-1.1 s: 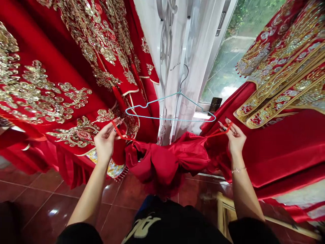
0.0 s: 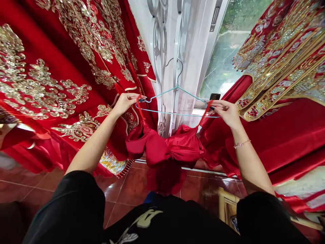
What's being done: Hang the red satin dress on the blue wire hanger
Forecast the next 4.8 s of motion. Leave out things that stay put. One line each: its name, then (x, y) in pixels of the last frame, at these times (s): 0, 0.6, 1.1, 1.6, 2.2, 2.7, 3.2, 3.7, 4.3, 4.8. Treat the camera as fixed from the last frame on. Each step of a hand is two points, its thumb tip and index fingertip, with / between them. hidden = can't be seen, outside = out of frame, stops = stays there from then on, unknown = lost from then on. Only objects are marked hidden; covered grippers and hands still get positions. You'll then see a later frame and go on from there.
red satin dress: (166, 153) (167, 160) (160, 159) (159, 152) (165, 160) (163, 155) (159, 147) (157, 148) (160, 146) (159, 144)
blue wire hanger: (177, 103) (179, 108) (174, 108) (166, 104) stops
left hand: (144, 98)/(144, 98) (145, 105)/(144, 106) (141, 105)/(142, 106) (136, 129)/(141, 123) (134, 150)/(134, 151) (120, 127)/(115, 126) (134, 104)/(131, 99) (143, 103)/(147, 95) (135, 131)/(142, 127) (131, 106)/(133, 109)
right hand: (210, 109)/(209, 103) (217, 109)/(216, 116) (214, 111)/(212, 117) (208, 128)/(209, 122) (206, 140)/(206, 141) (220, 137)/(221, 128) (221, 117)/(220, 110) (216, 114)/(210, 109) (215, 131)/(208, 125) unknown

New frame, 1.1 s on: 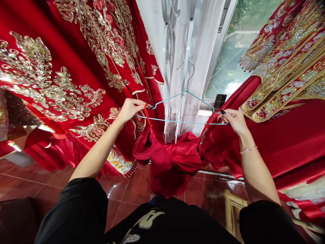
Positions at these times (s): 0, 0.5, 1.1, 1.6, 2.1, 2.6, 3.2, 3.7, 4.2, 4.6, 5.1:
red satin dress: (170, 159) (168, 152) (172, 160) (172, 155) (170, 147) (168, 149) (169, 148) (169, 145) (173, 143) (175, 146) (173, 144)
blue wire hanger: (184, 109) (178, 106) (178, 106) (178, 106) (178, 106) (178, 106) (178, 106) (178, 106) (178, 106) (178, 106) (185, 105)
left hand: (150, 106)/(150, 107) (145, 129)/(150, 124) (142, 150)/(142, 151) (129, 128)/(124, 126) (143, 106)/(140, 101) (151, 104)/(155, 97) (145, 131)/(151, 127) (141, 108)/(142, 110) (162, 81)/(163, 85) (185, 122)/(198, 108) (213, 112)/(213, 105)
right hand: (222, 112)/(219, 118) (215, 129)/(216, 123) (213, 140)/(212, 141) (227, 137)/(229, 128) (229, 118)/(227, 110) (225, 115)/(217, 110) (222, 131)/(215, 125) unknown

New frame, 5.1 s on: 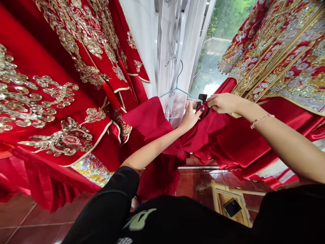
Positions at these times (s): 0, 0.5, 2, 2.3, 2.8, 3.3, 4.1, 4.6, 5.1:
red satin dress: (165, 146) (164, 148) (165, 149) (165, 150) (164, 146) (164, 146) (164, 153) stops
left hand: (201, 111)/(201, 104) (192, 117)/(197, 116) (154, 100)/(150, 100) (154, 100)/(152, 96) unknown
right hand: (213, 107)/(212, 113) (192, 96)/(193, 100) (191, 99)/(187, 108) (190, 95)/(185, 101) unknown

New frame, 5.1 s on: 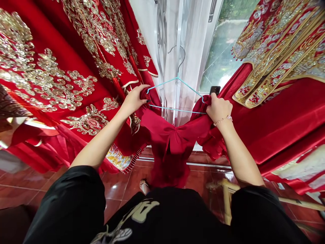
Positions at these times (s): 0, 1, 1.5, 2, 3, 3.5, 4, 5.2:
red satin dress: (171, 144) (173, 135) (171, 157) (172, 166) (175, 168) (177, 169) (176, 165) (173, 169)
left hand: (145, 101)/(150, 87) (132, 86)/(133, 82) (129, 139)/(137, 141) (140, 159)/(139, 162) (146, 162)/(149, 160) (148, 163)/(146, 162) unknown
right hand: (212, 105)/(211, 100) (220, 101)/(220, 100) (215, 136)/(215, 127) (206, 144)/(206, 143) (204, 149)/(206, 149) (204, 148)/(205, 150) (204, 148)/(206, 150) (198, 154)/(199, 154)

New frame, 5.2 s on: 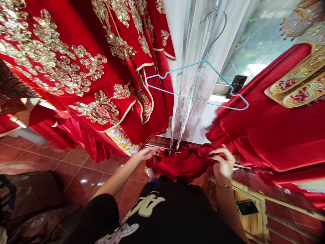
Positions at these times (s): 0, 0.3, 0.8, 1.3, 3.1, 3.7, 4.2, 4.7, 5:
red satin dress: (180, 163) (180, 161) (180, 161) (181, 162) (180, 161) (186, 149) (180, 151) (175, 149) (175, 150)
right hand: (212, 154)/(214, 154) (203, 152)/(206, 146) (202, 153)/(204, 147) (206, 152)/(208, 146) (246, 152)/(251, 143) (259, 106)/(267, 110) (225, 101)/(233, 96) (236, 89)/(238, 94) (233, 92)/(236, 96)

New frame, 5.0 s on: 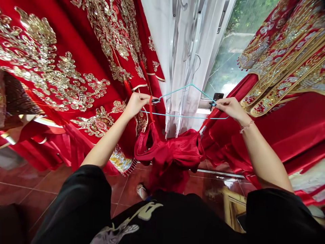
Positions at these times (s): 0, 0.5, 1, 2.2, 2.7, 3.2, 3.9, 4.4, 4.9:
red satin dress: (169, 156) (172, 154) (175, 156) (176, 155) (177, 145) (179, 142) (177, 144) (177, 144) (177, 138)
left hand: (152, 100)/(154, 100) (150, 127)/(156, 126) (150, 151)/(144, 150) (134, 130)/(129, 131) (132, 103)/(126, 99) (146, 94)/(141, 88) (142, 115)/(144, 108) (140, 124)/(133, 126) unknown
right hand: (212, 106)/(215, 109) (220, 114)/(218, 112) (202, 145)/(203, 144) (216, 148)/(226, 139) (223, 121)/(249, 103) unknown

